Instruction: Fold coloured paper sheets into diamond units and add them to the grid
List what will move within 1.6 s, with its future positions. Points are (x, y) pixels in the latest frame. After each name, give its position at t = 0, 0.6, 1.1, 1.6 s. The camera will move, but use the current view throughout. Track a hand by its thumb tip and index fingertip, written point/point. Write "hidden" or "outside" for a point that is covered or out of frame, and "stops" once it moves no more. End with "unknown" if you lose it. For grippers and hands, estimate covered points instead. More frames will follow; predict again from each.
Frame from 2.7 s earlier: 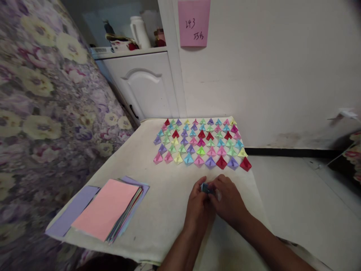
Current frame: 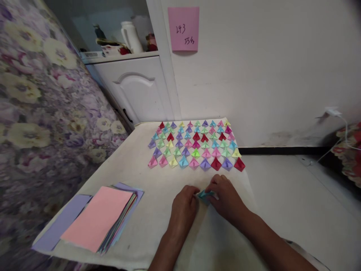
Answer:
left hand: (193, 199)/(203, 194) (191, 200)/(201, 194) (197, 194)/(203, 192) (204, 199)/(207, 200)
right hand: (210, 196)/(207, 194) (206, 192)/(205, 197) (221, 181)/(218, 179) (219, 185)/(216, 185)

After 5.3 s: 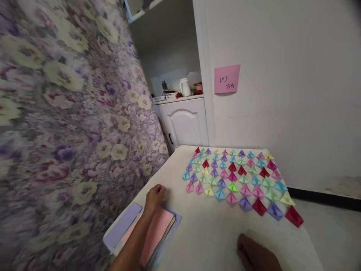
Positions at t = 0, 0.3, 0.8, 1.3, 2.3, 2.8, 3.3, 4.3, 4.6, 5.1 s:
pink paper sheet: (158, 230) (158, 230) (145, 237) (146, 236) (222, 253) (254, 268) (262, 257) (250, 250) (247, 255) (239, 237)
left hand: (164, 187)/(166, 190) (150, 230)/(154, 227) (160, 247)/(162, 237) (157, 245)/(160, 242) outside outside/(225, 254) (232, 224)/(237, 223) (235, 235)/(234, 239) (234, 233)/(234, 226) (225, 223)/(225, 219)

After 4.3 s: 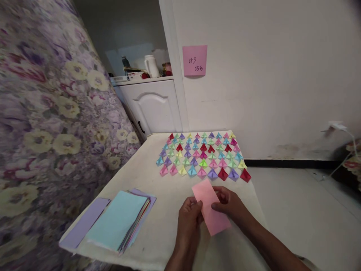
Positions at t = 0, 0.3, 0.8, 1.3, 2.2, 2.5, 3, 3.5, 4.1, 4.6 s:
pink paper sheet: (210, 206) (208, 211) (202, 201) (204, 196) (200, 195) (196, 193) (199, 194) (199, 191) (200, 193) (198, 191)
left hand: (201, 201)/(201, 204) (200, 199)/(201, 194) (194, 193)/(193, 191) (203, 196)/(200, 189) (206, 197)/(207, 202) (202, 195)/(201, 200) (204, 197)/(205, 198) (202, 195)/(210, 204) (206, 198)/(211, 210) (202, 195)/(206, 209)
right hand: (213, 205)/(210, 188) (214, 210)/(207, 195) (212, 207)/(207, 193) (216, 200)/(213, 188) (217, 194)/(216, 186) (222, 189)/(217, 180) (218, 200)/(212, 198) (215, 193)/(217, 196) (217, 195)/(217, 183) (220, 190)/(220, 183)

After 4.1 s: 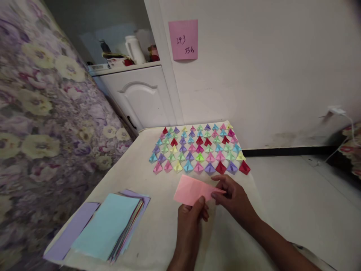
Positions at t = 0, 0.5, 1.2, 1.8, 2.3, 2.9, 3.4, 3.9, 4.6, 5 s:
pink paper sheet: (196, 192) (193, 190) (206, 192) (210, 189) (207, 191) (200, 187) (205, 187) (209, 194) (206, 199) (207, 198)
left hand: (203, 197)/(208, 210) (198, 195)/(203, 210) (212, 202)/(213, 214) (205, 197)/(206, 208) (206, 198)/(207, 196) (203, 196)/(203, 192) (201, 199)/(203, 195) (196, 206)/(204, 196) (197, 197)/(185, 184) (203, 200)/(204, 194)
right hand: (214, 193)/(214, 181) (218, 188)/(217, 180) (214, 198)/(219, 201) (215, 194)/(222, 199) (212, 199)/(216, 201) (215, 196)/(217, 197) (215, 196)/(213, 184) (216, 202)/(212, 192) (217, 203)/(205, 196) (218, 201)/(207, 197)

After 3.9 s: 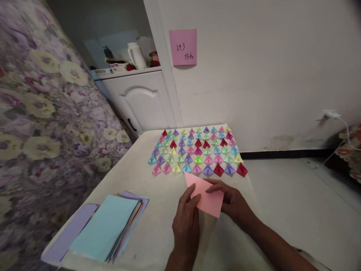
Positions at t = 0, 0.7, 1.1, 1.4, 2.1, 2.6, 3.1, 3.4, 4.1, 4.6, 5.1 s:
pink paper sheet: (206, 196) (204, 200) (204, 200) (201, 198) (203, 195) (202, 196) (202, 197) (201, 197) (209, 204) (212, 207) (212, 214)
left hand: (193, 207)/(201, 198) (194, 199)/(183, 185) (200, 201)/(202, 195) (199, 197)/(200, 192) (204, 199)/(209, 196) (208, 200)/(211, 198) (210, 203)/(211, 200) (208, 203)/(209, 200) (218, 211)/(218, 206) (211, 204)/(214, 204) (203, 198)/(204, 202)
right hand: (213, 203)/(208, 193) (214, 205)/(202, 197) (214, 203)/(204, 199) (214, 204)/(209, 202) (212, 195)/(215, 197) (212, 196)/(216, 199) (212, 195)/(212, 181) (215, 192)/(216, 182) (214, 207)/(214, 208) (215, 207)/(219, 208) (214, 211)/(220, 213)

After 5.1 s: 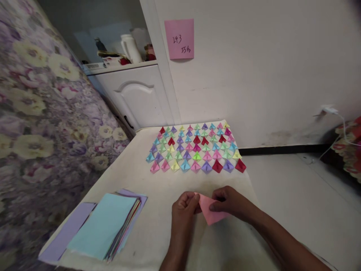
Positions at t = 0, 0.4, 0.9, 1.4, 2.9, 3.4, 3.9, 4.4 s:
pink paper sheet: (211, 210) (210, 200) (206, 202) (204, 197) (197, 200) (200, 199) (209, 196) (211, 197)
left hand: (201, 195)/(203, 199) (214, 205)/(216, 207) (217, 207)/(220, 209) (210, 201)/(213, 204) (208, 201)/(210, 194) (210, 203)/(215, 198) (216, 205)/(216, 191) (218, 209)/(217, 185)
right hand: (213, 208)/(219, 209) (213, 201)/(217, 204) (216, 206)/(218, 206) (214, 197)/(211, 190) (214, 200)/(208, 199) (215, 200)/(207, 200) (215, 203)/(208, 199) (214, 206)/(207, 199)

